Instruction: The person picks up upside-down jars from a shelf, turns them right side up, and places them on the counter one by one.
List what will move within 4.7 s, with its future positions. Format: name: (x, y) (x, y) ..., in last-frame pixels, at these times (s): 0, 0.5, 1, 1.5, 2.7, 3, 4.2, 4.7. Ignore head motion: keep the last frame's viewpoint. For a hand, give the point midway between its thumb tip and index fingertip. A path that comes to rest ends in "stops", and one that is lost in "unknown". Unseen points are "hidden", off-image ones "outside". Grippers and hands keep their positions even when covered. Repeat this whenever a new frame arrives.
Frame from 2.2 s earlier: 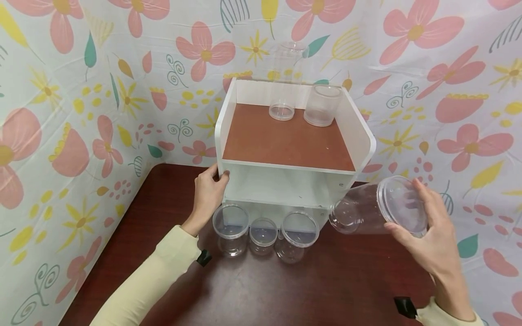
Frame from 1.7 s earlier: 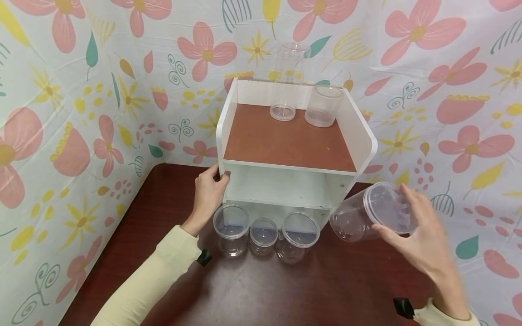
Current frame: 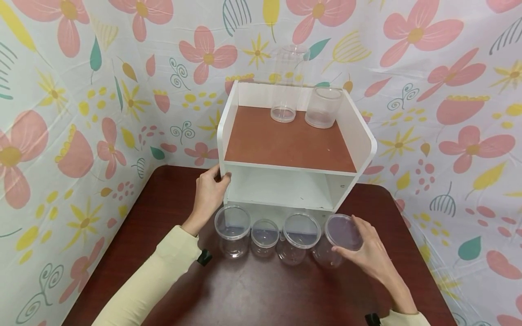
right hand: (352, 233) (348, 235) (347, 235) (356, 226) (417, 122) (385, 95) (333, 95) (332, 94)

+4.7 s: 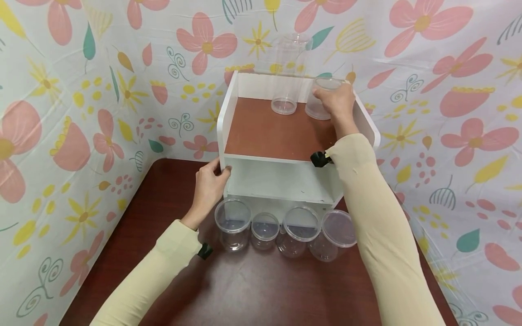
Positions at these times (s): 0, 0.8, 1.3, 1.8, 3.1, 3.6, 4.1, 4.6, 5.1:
small frosted plastic jar: (323, 99) (322, 96) (323, 96) (325, 102) (351, 142) (361, 170) (362, 187) (347, 198) (336, 202)
right hand: (335, 86) (334, 82) (335, 81) (335, 88) (366, 131) (377, 162) (377, 181) (361, 193) (352, 196)

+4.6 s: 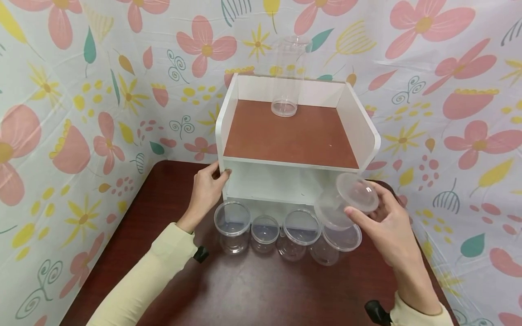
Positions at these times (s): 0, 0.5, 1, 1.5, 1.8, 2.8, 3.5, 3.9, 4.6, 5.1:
small frosted plastic jar: (346, 201) (336, 205) (330, 207) (323, 209) (316, 212) (299, 216) (291, 215) (284, 211) (269, 205) (250, 202)
left hand: (238, 166) (238, 165) (236, 175) (271, 200) (284, 211) (294, 222) (291, 222) (282, 218) (267, 210) (249, 206)
right hand: (361, 196) (352, 199) (346, 201) (338, 204) (333, 206) (318, 208) (317, 209) (347, 192) (366, 180) (358, 178)

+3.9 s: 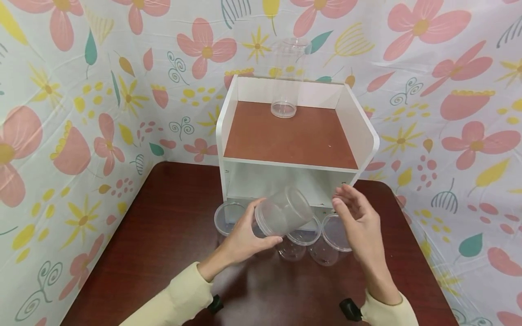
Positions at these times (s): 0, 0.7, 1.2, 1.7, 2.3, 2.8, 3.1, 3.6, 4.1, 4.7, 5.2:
small frosted plastic jar: (284, 211) (270, 205) (251, 202) (231, 199) (209, 190) (190, 190) (187, 193) (185, 201) (195, 214) (201, 224) (204, 229)
left hand: (282, 219) (268, 210) (250, 206) (227, 201) (201, 190) (185, 187) (184, 189) (188, 195) (200, 209) (206, 220) (210, 225)
right hand: (346, 192) (365, 180) (357, 178) (354, 181) stops

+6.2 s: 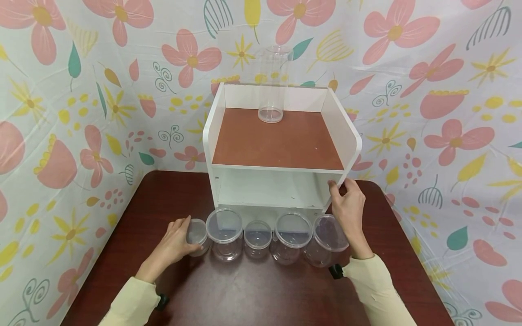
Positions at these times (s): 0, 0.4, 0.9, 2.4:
left hand: (203, 232) (203, 231) (206, 210) (274, 78)

